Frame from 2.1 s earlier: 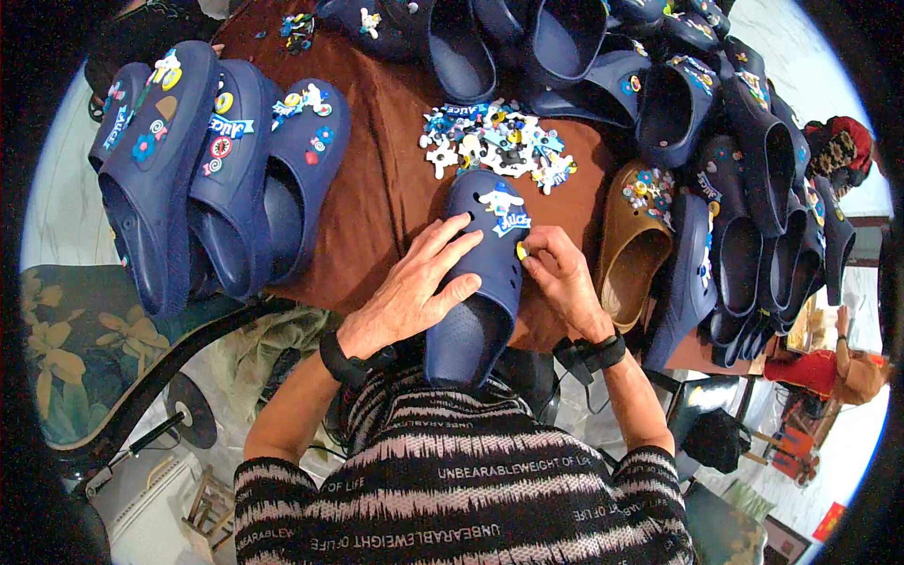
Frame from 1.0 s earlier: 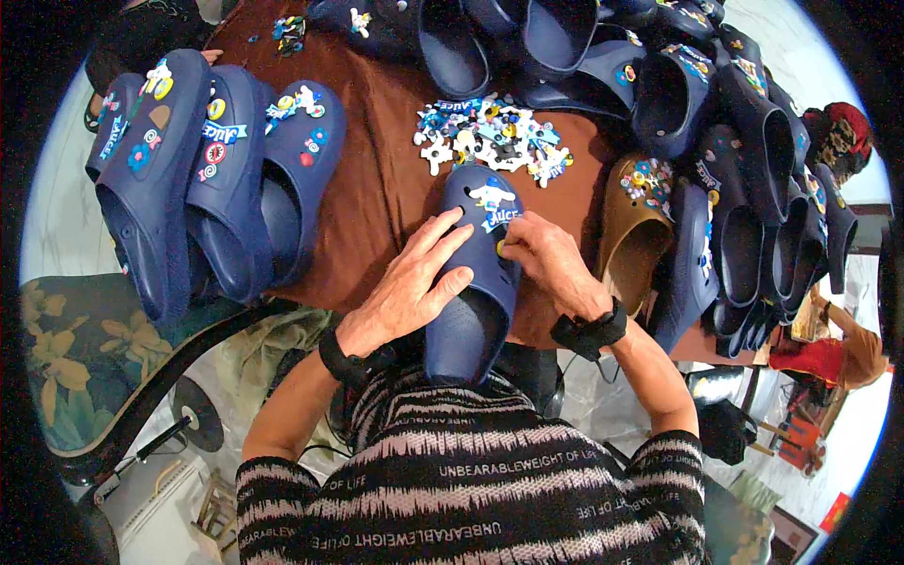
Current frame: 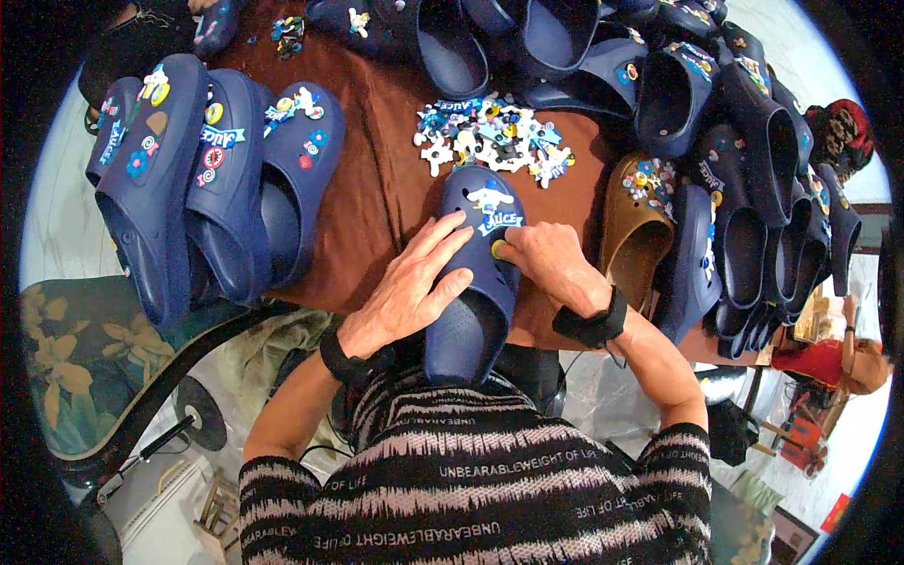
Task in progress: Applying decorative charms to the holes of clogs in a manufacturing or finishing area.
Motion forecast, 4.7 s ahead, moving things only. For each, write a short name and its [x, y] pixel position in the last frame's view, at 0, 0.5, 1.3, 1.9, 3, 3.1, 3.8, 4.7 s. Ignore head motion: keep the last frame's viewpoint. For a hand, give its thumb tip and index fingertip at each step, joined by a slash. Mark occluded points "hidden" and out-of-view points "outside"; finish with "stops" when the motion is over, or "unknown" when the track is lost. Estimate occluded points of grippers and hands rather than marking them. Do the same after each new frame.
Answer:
round yellow charm: [499, 250] [518, 247] stops
right hand: [500, 252]/[521, 251] [557, 197]/[559, 197] [541, 146]/[542, 132] [552, 129]/[548, 115] [522, 268]/[522, 264] [522, 269]/[522, 263] [508, 261]/[522, 276] [505, 265]/[525, 296]

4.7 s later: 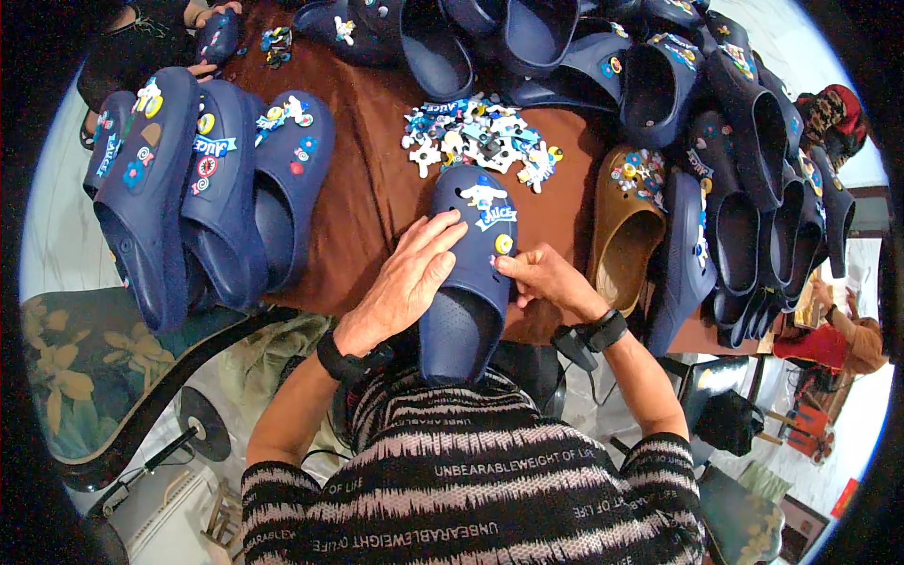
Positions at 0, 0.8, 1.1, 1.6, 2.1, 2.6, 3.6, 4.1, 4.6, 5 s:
round yellow charm with dark center: hidden [554, 151] [556, 152] [517, 171] [454, 194] [460, 209] stops
left hand: [453, 259]/[462, 230] [454, 259]/[462, 229] [452, 258]/[463, 230] [453, 259]/[462, 230] [451, 259]/[432, 211] [452, 258]/[436, 211] [451, 256]/[431, 207] [451, 255]/[428, 206] [452, 255]/[435, 205] [452, 258]/[435, 210]
right hand: [496, 262]/[518, 292] [565, 158]/[562, 151] [557, 154]/[556, 144] [521, 168]/[514, 170] [456, 190]/[459, 190] [465, 203]/[470, 192] [464, 219]/[460, 213] [458, 210]/[474, 187] [467, 201]/[477, 189] [465, 209]/[462, 197]

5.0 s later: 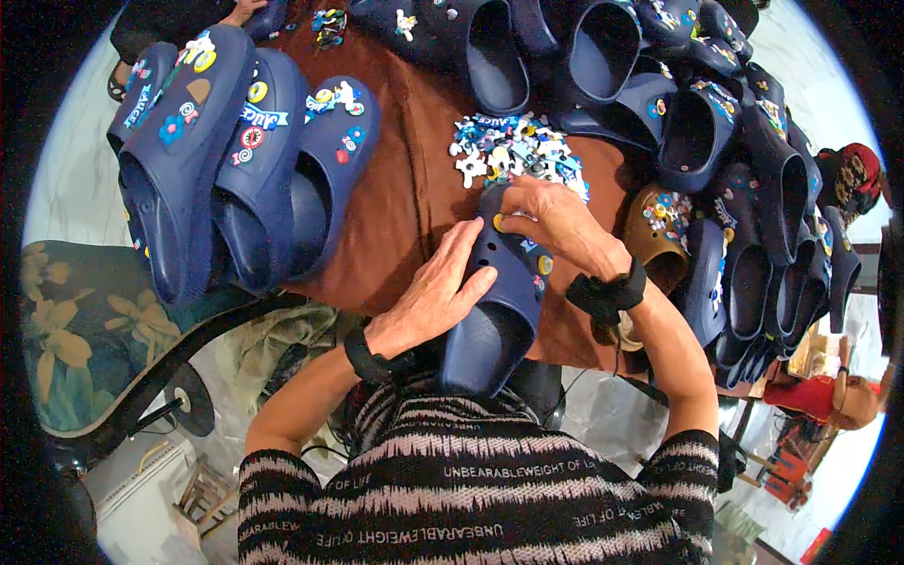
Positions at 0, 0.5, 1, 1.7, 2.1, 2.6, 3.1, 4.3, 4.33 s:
round cream charm: hidden hidden hidden [528, 157] [548, 235] [556, 283] [543, 295] stops
left hand: [490, 272]/[477, 222] [496, 269]/[484, 220] [483, 271]/[475, 230] [478, 268]/[476, 232] [478, 271]/[474, 235] [478, 273]/[476, 239] [478, 271]/[477, 239] [483, 275]/[485, 246] [483, 275]/[485, 246]
right hand: [506, 226]/[505, 213] [505, 225]/[524, 204] [511, 150]/[504, 142] [523, 157]/[520, 156] [548, 230]/[546, 218] [547, 278]/[550, 278] [536, 291]/[545, 300] [537, 131]/[531, 118] [534, 132]/[528, 121]

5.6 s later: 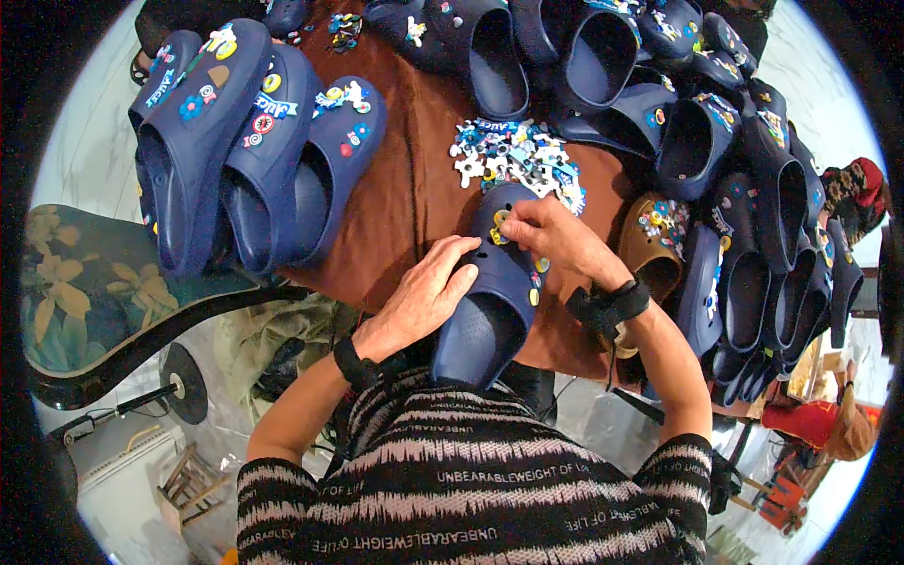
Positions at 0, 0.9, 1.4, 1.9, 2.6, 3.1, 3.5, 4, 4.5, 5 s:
small pink number charm: [537, 280] [537, 280] [537, 280] [537, 280] [537, 280] [537, 280] [537, 280] [537, 280] [537, 280] [509, 254]
small dark charm: hidden hidden hidden hidden hidden hidden hidden [485, 160] [482, 234] [475, 258]
right hand: [502, 227]/[508, 235] [491, 238]/[516, 248] [506, 225]/[526, 223] [512, 171]/[501, 169] [500, 161]/[492, 152] [502, 166]/[495, 163] [498, 173]/[497, 164] [501, 172]/[495, 161] [492, 237]/[494, 222] [489, 262]/[489, 252]

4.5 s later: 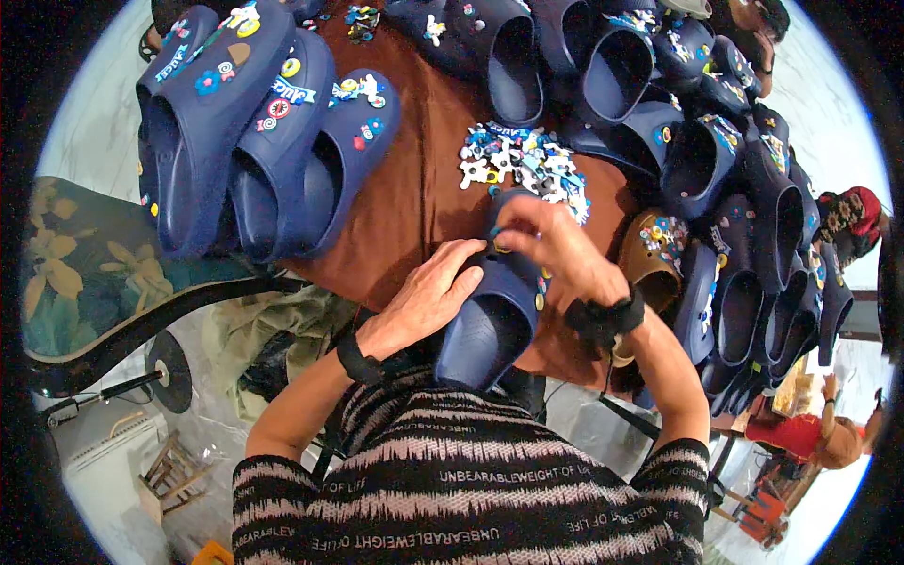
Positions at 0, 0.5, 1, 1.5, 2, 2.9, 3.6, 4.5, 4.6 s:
navy clog with Alice banner: [497, 288] [498, 287] [500, 289] [426, 222] [401, 215] [394, 214] stops
navy clog with blue flower charm: [696, 299] [696, 299] [696, 299] [696, 299] [696, 299] [696, 299] [722, 342] [534, 296] [535, 296]
round yellow charm: [550, 268] [550, 268] [550, 268] [477, 187] [443, 181] stops
small pink number charm: [541, 284] [520, 260] [495, 233] [468, 204] [431, 195] stops
round yellow charm with dark center: [515, 223] [515, 223] [515, 223] [429, 140] [405, 141] stops
round cream charm: [540, 301] [540, 301] [540, 301] [467, 224] [426, 210] stops
yellow and black outline charm: [504, 245] [504, 245] [504, 245] [418, 164] [388, 160] stops
small dark charm: [494, 237] [486, 260] [497, 256] [435, 210] [376, 168] stops
round yellow and white charm: hidden hidden hidden [723, 269] [723, 269] [723, 269] [737, 266] [560, 259] [558, 259]
white puppy charm: hidden hidden hidden hidden hidden [717, 283] [730, 286] [548, 220] [548, 219]
left hand: [477, 272]/[478, 243] [476, 272]/[475, 245] [482, 293]/[491, 243] [384, 221]/[407, 167] [342, 213]/[355, 175] [475, 288]/[497, 263] [500, 316]/[517, 297] [500, 307]/[498, 242] [499, 310]/[498, 244]
right hand: [501, 241]/[504, 226] [496, 265]/[496, 256] [519, 264]/[509, 250] [530, 279]/[523, 265] [410, 292]/[432, 231] [682, 353]/[695, 346] [714, 361]/[703, 349] [524, 343]/[528, 330] [536, 342]/[540, 330]

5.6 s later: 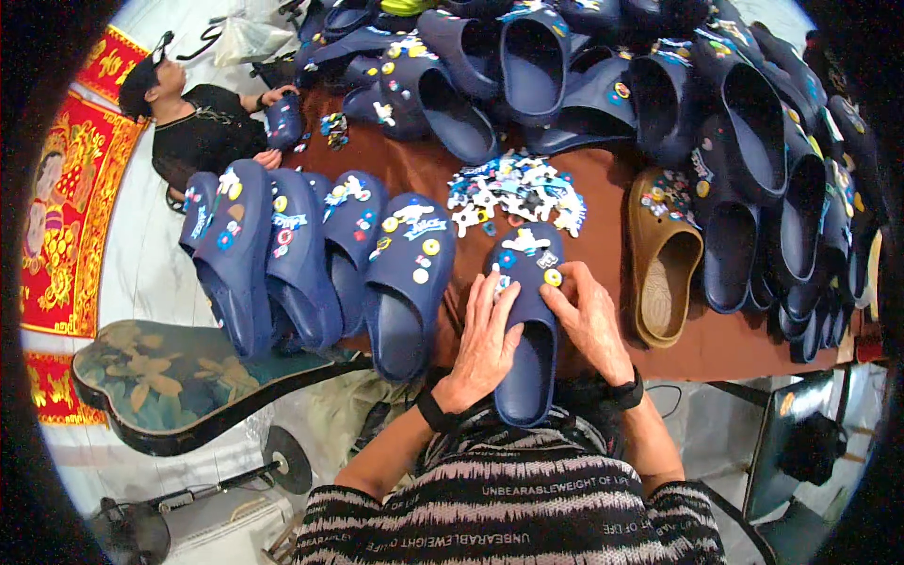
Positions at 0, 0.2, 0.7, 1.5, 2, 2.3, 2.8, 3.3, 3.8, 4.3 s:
round yellow and white charm: [552, 277] [556, 282] [555, 284] [603, 231] hidden hidden hidden hidden hidden hidden
white puppy charm: [525, 243] [525, 243] [525, 243] [525, 243] [528, 235] [523, 237] [515, 239] [549, 208] hidden hidden
right hand: [546, 289]/[561, 278] [544, 287]/[562, 282] [546, 293]/[561, 287] [590, 233]/[592, 242] [525, 247]/[536, 221] [522, 252]/[529, 234] [516, 245]/[525, 238] [550, 222]/[558, 210] [547, 274]/[556, 258] [540, 275]/[549, 264]

